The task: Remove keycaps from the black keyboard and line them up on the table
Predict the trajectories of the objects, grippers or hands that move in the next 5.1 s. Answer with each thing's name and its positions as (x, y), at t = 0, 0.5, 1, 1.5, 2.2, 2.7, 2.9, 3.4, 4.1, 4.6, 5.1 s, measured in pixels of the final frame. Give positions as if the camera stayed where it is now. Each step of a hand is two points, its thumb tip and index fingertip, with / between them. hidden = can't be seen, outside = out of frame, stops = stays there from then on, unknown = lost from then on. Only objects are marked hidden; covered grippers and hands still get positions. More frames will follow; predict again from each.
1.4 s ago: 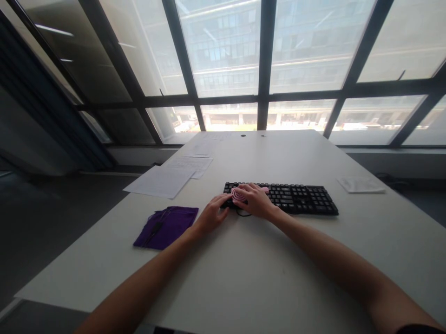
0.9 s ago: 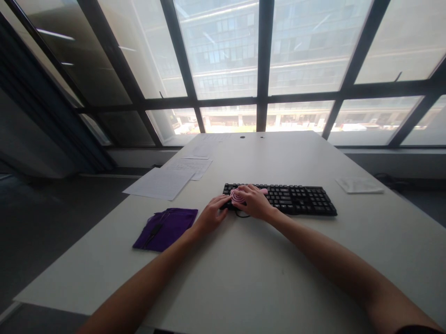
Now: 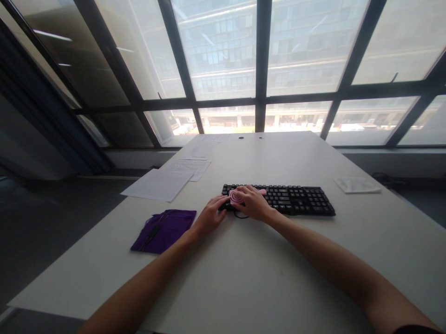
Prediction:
right hand: (233, 204)/(231, 194) (236, 198)/(235, 188) (235, 199)/(235, 190) (235, 198)/(235, 188) (237, 195)/(238, 186) (233, 203)/(232, 192) (235, 198)/(236, 188) (233, 201)/(233, 190) (235, 199)/(235, 189) (234, 200)/(234, 190) (232, 205)/(230, 194)

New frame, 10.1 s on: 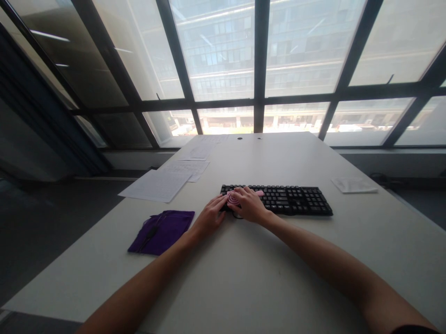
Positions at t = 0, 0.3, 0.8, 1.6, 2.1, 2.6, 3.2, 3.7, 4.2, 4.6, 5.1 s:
small pink handheld fan: (233, 199) (233, 199) (235, 196) (236, 195) (240, 193) (238, 193) (238, 193) (242, 191) (239, 193) (235, 195) (239, 193)
right hand: (229, 205)/(228, 194) (229, 205)/(228, 194) (230, 202)/(230, 192) (232, 200)/(233, 190) (235, 197)/(237, 188) (233, 199)/(234, 189) (233, 198)/(234, 189) (237, 194)/(240, 186) (234, 197)/(237, 188) (231, 201)/(233, 190) (234, 197)/(236, 188)

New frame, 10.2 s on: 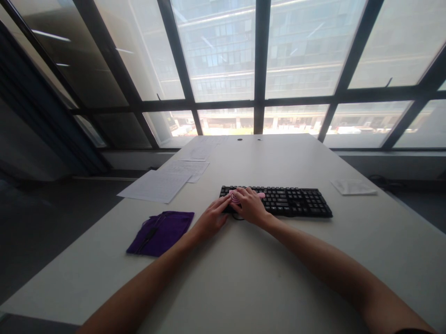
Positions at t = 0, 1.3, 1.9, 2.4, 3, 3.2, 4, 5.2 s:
small pink handheld fan: (235, 198) (241, 195) (246, 198) (244, 200) (248, 193) (247, 197) (255, 187) (255, 189)
left hand: (226, 215)/(234, 197) (232, 210)/(239, 191) (239, 212)/(247, 195) (239, 210)/(246, 195) (235, 207)/(243, 190) (236, 209)/(247, 194) (255, 205)/(254, 187) (255, 203)/(256, 189)
right hand: (231, 203)/(231, 193) (238, 201)/(238, 189) (259, 203)/(252, 196) (256, 211)/(249, 203) (261, 204)/(255, 197) (258, 207)/(252, 199) (265, 198)/(261, 190) (264, 200)/(260, 193)

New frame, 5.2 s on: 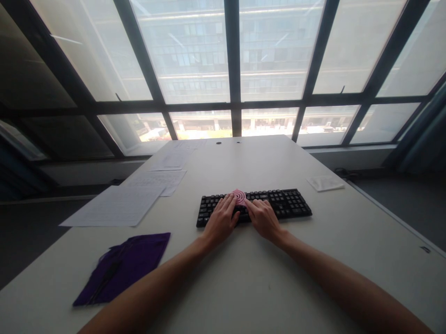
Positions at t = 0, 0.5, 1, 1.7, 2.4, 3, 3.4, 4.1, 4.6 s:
left hand: (239, 212)/(239, 197) (240, 214)/(240, 198) (240, 215)/(243, 198) (239, 216)/(243, 198) (243, 219)/(244, 199) stops

